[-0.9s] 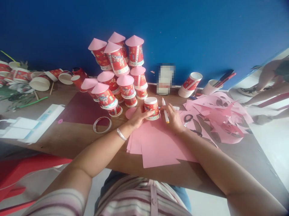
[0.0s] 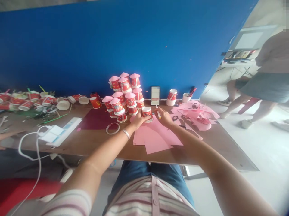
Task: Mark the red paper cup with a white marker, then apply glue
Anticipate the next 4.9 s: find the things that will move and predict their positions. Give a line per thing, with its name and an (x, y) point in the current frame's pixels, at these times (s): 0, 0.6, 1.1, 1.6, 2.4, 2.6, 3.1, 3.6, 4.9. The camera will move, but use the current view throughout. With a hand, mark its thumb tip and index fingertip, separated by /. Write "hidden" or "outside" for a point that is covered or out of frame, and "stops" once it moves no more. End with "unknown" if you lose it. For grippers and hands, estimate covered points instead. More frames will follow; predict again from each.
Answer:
red paper cup: (147, 114) (149, 113) (149, 116) (149, 118) (150, 122) (150, 121) (150, 121) (151, 120) (149, 118)
white marker with orange end: (158, 112) (161, 113) (159, 116) (159, 118) (160, 120) (160, 119) (161, 118) stops
left hand: (153, 115)/(148, 110) (155, 115)/(151, 110) (154, 118)/(149, 112) (154, 119)/(152, 112) (154, 122)/(152, 114) (154, 122)/(152, 113) (154, 124)/(152, 112) (154, 125)/(153, 112) (153, 119)/(152, 114)

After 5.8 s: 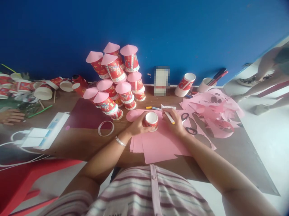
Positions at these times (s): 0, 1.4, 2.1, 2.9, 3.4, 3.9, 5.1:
white marker with orange end: (168, 115) (170, 112) (161, 111) (158, 112) stops
white glue stick: (169, 107) (169, 107) (169, 107) (167, 106) (160, 120) (172, 113) (158, 122)
small translucent glue cap: hidden hidden hidden hidden (149, 121) hidden (145, 108)
left hand: (155, 130)/(155, 113) (153, 111)/(153, 111) (153, 112)/(152, 112) (147, 108)/(148, 108) (152, 125)/(156, 115) (140, 112)/(143, 108) (155, 125)/(153, 120)
right hand: (163, 115)/(161, 111) (163, 112)/(164, 113) (165, 112)/(163, 112) (170, 106)/(168, 106) (159, 123)/(154, 119) (172, 113)/(171, 112) (164, 123)/(162, 119)

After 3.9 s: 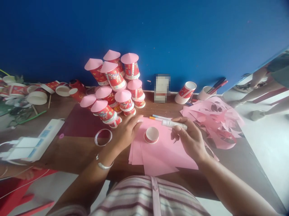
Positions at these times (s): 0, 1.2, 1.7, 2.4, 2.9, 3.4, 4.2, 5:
white glue stick: (174, 125) (155, 138) (147, 145) (148, 144) (151, 143) (151, 143) (175, 133) (165, 128)
left hand: (140, 122)/(143, 116) (157, 138)/(155, 133) (157, 144)/(154, 139) (159, 144)/(156, 140) (159, 144)/(155, 139) (158, 141)/(154, 137) (156, 143)/(149, 121) (158, 139)/(154, 126)
right hand: (175, 125)/(173, 123) (166, 137)/(165, 131) (167, 138)/(159, 141) (165, 136)/(165, 150) (168, 138)/(165, 148) (166, 138)/(163, 147) (179, 123)/(175, 123) (159, 127)/(164, 128)

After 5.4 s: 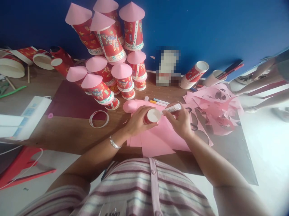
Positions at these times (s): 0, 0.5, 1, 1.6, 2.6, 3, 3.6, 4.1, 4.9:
white glue stick: (173, 109) (170, 107) (168, 105) (164, 103) (160, 101) (157, 101) (170, 117) (170, 123) (170, 130)
right hand: (162, 110)/(168, 111) (159, 109)/(165, 109) (157, 107)/(164, 108) (155, 106)/(163, 107) (151, 105)/(157, 104) (150, 105)/(156, 104) (162, 117)/(165, 115) (163, 122)/(165, 121) (162, 128)/(163, 124)

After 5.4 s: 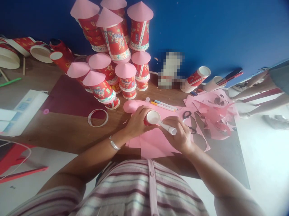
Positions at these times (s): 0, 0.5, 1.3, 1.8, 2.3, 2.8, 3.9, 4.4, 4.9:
white glue stick: (168, 128) (171, 129) (169, 125) (170, 124) (171, 118) (170, 124) (167, 125) (168, 128) (172, 118)
left hand: (160, 127)/(153, 113) (155, 128)/(155, 107) (156, 125)/(153, 111) (156, 125)/(153, 112) (156, 125)/(153, 113) (156, 126)/(151, 105) (157, 124)/(153, 111) stops
right hand: (160, 126)/(162, 123) (163, 127)/(164, 123) (161, 123)/(163, 119) (163, 122)/(165, 120) (163, 118)/(166, 117) (162, 122)/(165, 120) (160, 124)/(162, 120) (161, 126)/(162, 123) (164, 118)/(167, 117)

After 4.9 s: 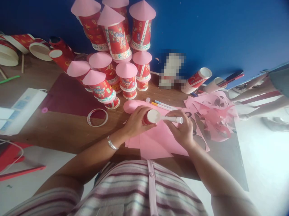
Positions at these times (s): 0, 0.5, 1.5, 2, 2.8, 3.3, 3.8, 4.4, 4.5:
red paper cup: (151, 117) (151, 118) (152, 118) (152, 118) (152, 118) (154, 122) (152, 124) (152, 120) (151, 120)
white glue stick: (173, 119) (171, 130) (164, 132) (159, 135) (180, 119) (179, 113) (171, 119) (176, 119) (176, 120)
left hand: (157, 125)/(153, 113) (156, 128)/(154, 108) (157, 127)/(153, 112) (156, 126)/(153, 112) (156, 125)/(155, 109) (153, 130)/(159, 113) (157, 137)/(155, 108) (156, 135)/(154, 108) (157, 135)/(152, 109)
right hand: (164, 119)/(167, 118) (163, 128)/(164, 125) (158, 129)/(158, 126) (157, 130)/(156, 129) (171, 119)/(174, 117) (179, 111)/(175, 112) (171, 118)/(169, 118) (176, 119)/(174, 119) (175, 119)/(174, 119)

